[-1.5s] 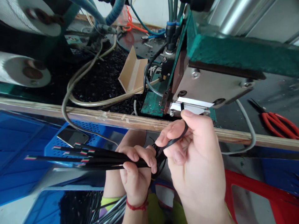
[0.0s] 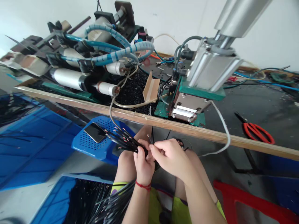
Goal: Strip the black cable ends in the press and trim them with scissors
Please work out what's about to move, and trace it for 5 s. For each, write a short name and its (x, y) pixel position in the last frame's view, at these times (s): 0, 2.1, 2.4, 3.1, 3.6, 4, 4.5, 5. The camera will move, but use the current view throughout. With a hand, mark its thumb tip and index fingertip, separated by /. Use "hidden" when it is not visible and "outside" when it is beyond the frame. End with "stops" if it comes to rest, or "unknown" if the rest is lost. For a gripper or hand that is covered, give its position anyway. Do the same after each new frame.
bundle of black cables: (133, 145) (141, 159) (144, 160) (144, 161) (142, 161) stops
red-handled scissors: (254, 130) hidden (197, 174) (180, 185) (174, 186) (172, 184) stops
left hand: (141, 145)/(148, 150) (163, 152)/(154, 166) (166, 154)/(155, 168) (166, 155)/(154, 169) (165, 156)/(154, 169) stops

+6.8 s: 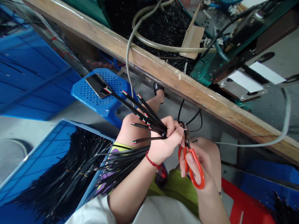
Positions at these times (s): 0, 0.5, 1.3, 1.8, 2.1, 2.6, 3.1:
bundle of black cables: (156, 126) (156, 126) (152, 125) (153, 125) (151, 127) (146, 126) (142, 131)
red-handled scissors: (190, 159) (190, 159) (275, 153) outside stops
left hand: (196, 128)/(168, 138) (196, 127)/(168, 138) (188, 125)/(164, 138) (193, 127)/(165, 138) (191, 131)/(162, 139) (182, 132)/(152, 139) (184, 143)/(150, 146)

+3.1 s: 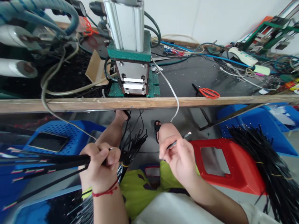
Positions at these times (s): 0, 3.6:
left hand: (112, 148)/(97, 166) (80, 160)/(82, 158)
right hand: (178, 134)/(164, 149) (118, 139)/(122, 140)

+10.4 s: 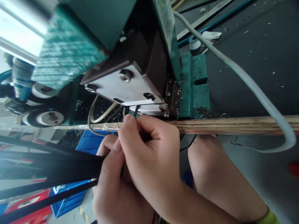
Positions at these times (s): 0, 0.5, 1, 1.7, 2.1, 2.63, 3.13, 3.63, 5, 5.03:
bundle of black cables: (84, 169) outside hidden hidden outside outside hidden hidden (94, 178) (92, 181)
left hand: (123, 139)/(131, 149) (103, 194)/(118, 212) unknown
right hand: (119, 121)/(127, 153) (99, 176)/(99, 213) unknown

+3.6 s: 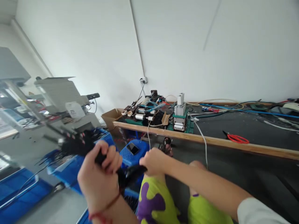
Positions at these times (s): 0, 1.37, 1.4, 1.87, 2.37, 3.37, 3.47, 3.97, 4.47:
bundle of black cables: (89, 149) (160, 136) (159, 136) (164, 137) (164, 138) (164, 140) stops
red-handled scissors: (235, 138) (235, 138) (235, 138) (238, 134) (242, 135) (183, 153) (182, 152) (181, 150) (180, 150)
left hand: (105, 141)/(103, 154) (168, 133)/(166, 135) (168, 132)/(166, 135) (172, 134)/(172, 135) (174, 137)/(172, 139) stops
right hand: (143, 171)/(145, 167) (172, 132)/(170, 133) (176, 131)/(174, 133) (240, 134)/(240, 135) (246, 135)/(244, 135) (174, 149)/(181, 163) (174, 148)/(181, 161) stops

